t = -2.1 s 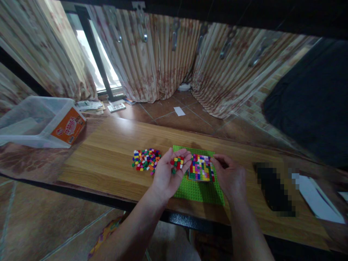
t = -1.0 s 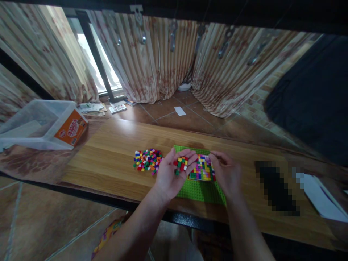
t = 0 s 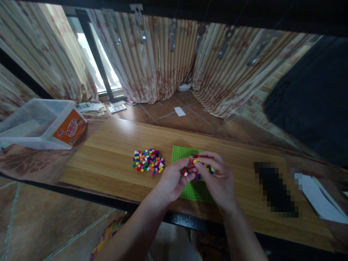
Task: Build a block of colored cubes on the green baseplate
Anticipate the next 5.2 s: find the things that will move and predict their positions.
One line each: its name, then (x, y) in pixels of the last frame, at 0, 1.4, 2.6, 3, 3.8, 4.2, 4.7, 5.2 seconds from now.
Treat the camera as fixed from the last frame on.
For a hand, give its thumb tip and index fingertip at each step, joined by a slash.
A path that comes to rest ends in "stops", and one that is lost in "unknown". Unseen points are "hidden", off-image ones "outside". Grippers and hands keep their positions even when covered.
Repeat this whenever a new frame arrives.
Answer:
handful of colored cubes: (185, 173) (180, 168) (183, 170) (183, 170) (183, 170) (182, 170) (183, 173) (183, 174)
small yellow cube: (195, 161) (207, 162) hidden hidden hidden hidden hidden hidden
small yellow cube: hidden hidden (188, 161) (193, 164) (208, 163) (210, 162) hidden hidden
left hand: (190, 160)/(193, 161) (184, 158)/(187, 159) (187, 158)/(192, 162) (196, 160)/(195, 169) (185, 159)/(193, 160) (186, 161)/(193, 159) (189, 160)/(192, 161) (190, 156)/(196, 162)
right hand: (198, 164)/(194, 163) (209, 163)/(207, 162) (209, 160)/(208, 157) (195, 165)/(191, 163) (209, 162)/(207, 161) (211, 161)/(210, 158) (209, 159)/(211, 158) (207, 159)/(209, 158)

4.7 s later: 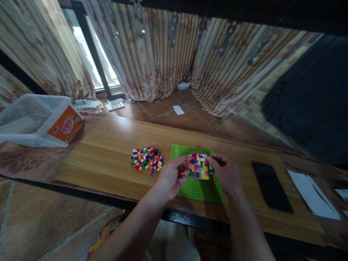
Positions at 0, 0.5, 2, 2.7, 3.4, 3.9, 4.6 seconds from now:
small yellow cube: hidden (188, 160) (221, 155) (210, 157) (208, 158) hidden hidden
left hand: (188, 158)/(191, 160) (188, 154)/(194, 160) (193, 158)/(191, 167) (193, 157)/(192, 166) (194, 158)/(192, 166) (197, 160)/(193, 167) (197, 160)/(195, 171)
right hand: (207, 157)/(209, 156) (206, 157)/(207, 157) (221, 157)/(219, 151) (211, 158)/(210, 157) (208, 158)/(211, 153) (210, 158)/(209, 153) (196, 166)/(193, 161)

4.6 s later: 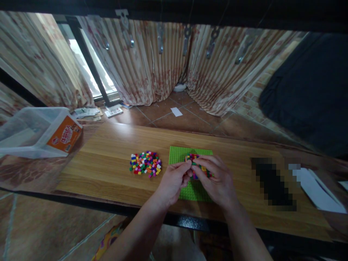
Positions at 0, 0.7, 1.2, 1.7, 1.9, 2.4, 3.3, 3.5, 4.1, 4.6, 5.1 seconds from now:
small orange cube: hidden hidden hidden hidden hidden (184, 165) (189, 167) (212, 158) (207, 160) (207, 159) hidden
left hand: (193, 161)/(193, 172) (192, 162)/(196, 168) (192, 163)/(195, 168) (192, 163)/(195, 168) (190, 161)/(195, 167) (174, 152)/(189, 156) (176, 152)/(192, 156) (172, 152)/(184, 156) (174, 156)/(182, 158) (174, 156)/(182, 159) (169, 151)/(184, 155)
right hand: (194, 168)/(190, 163) (211, 158)/(207, 160) (209, 159)/(205, 164) (206, 159)/(206, 160) (206, 159)/(205, 160) (207, 160)/(205, 159) (194, 167)/(190, 168) (212, 160)/(210, 160) (207, 160)/(207, 160) (206, 160)/(210, 159) (211, 159)/(213, 159)

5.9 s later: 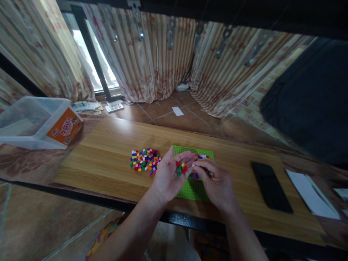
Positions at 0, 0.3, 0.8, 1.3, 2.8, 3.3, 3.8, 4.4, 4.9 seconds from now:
small white cube: (193, 165) (217, 160) (211, 160) (210, 161) hidden hidden hidden hidden hidden
small red cube: hidden hidden hidden hidden (185, 170) (190, 164) (195, 162) (202, 159) (190, 160)
left hand: (174, 148)/(189, 153) (169, 150)/(180, 154) (172, 153)/(181, 156) (172, 152)/(181, 156) (171, 147)/(188, 152) (181, 153)/(190, 157) (196, 163)/(193, 166) (188, 160)/(183, 164) (184, 158)/(181, 161)
right hand: (196, 167)/(192, 166) (218, 160)/(218, 160) (212, 161)/(211, 160) (211, 162)/(210, 161) (188, 173)/(183, 169) (192, 167)/(187, 165) (198, 162)/(194, 160) (203, 162)/(201, 159) (191, 162)/(191, 160)

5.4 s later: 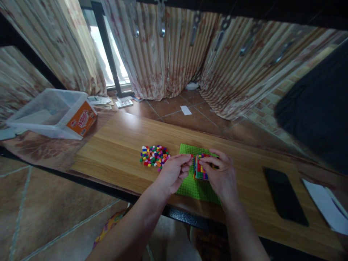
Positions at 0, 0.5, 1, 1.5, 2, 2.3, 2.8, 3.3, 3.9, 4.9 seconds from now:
handful of colored cubes: hidden hidden hidden hidden hidden hidden hidden (181, 166) (189, 167) (182, 168)
small yellow cube: hidden hidden hidden hidden hidden hidden hidden hidden (193, 164) (206, 162)
left hand: (195, 157)/(190, 161) (196, 158)/(191, 162) (200, 161)/(195, 164) (205, 164)/(201, 166) (197, 162)/(201, 162) (199, 165)/(205, 163) (199, 167)/(206, 164) (185, 152)/(192, 154) (179, 143)/(199, 148) (187, 157)/(191, 158)
right hand: (202, 160)/(200, 161) (201, 160)/(199, 161) (209, 163)/(204, 159) (206, 163)/(202, 162) (205, 161)/(203, 161) (204, 160)/(204, 162) (204, 160)/(202, 162) (221, 157)/(218, 156) (194, 167)/(189, 161) (209, 163)/(204, 163)

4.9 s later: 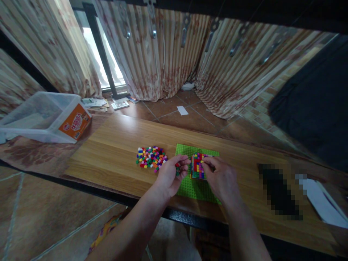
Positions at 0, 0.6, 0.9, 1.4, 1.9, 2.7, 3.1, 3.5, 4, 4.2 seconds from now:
small green cube: hidden hidden hidden hidden hidden (194, 160) (196, 164) (209, 160) (202, 161) (205, 161)
left hand: (183, 157)/(187, 158) (183, 157)/(187, 157) (183, 157)/(187, 158) (179, 152)/(186, 155) (172, 144)/(189, 149) (198, 161)/(195, 164) (201, 164)/(196, 167) (193, 159)/(189, 162) stops
right hand: (205, 163)/(200, 163) (209, 159)/(207, 158) (204, 156)/(209, 150) (201, 156)/(205, 151) (194, 165)/(189, 161) (198, 163)/(193, 159) (199, 164)/(195, 162) (211, 162)/(207, 160) (204, 162)/(201, 160) (207, 161)/(206, 160)

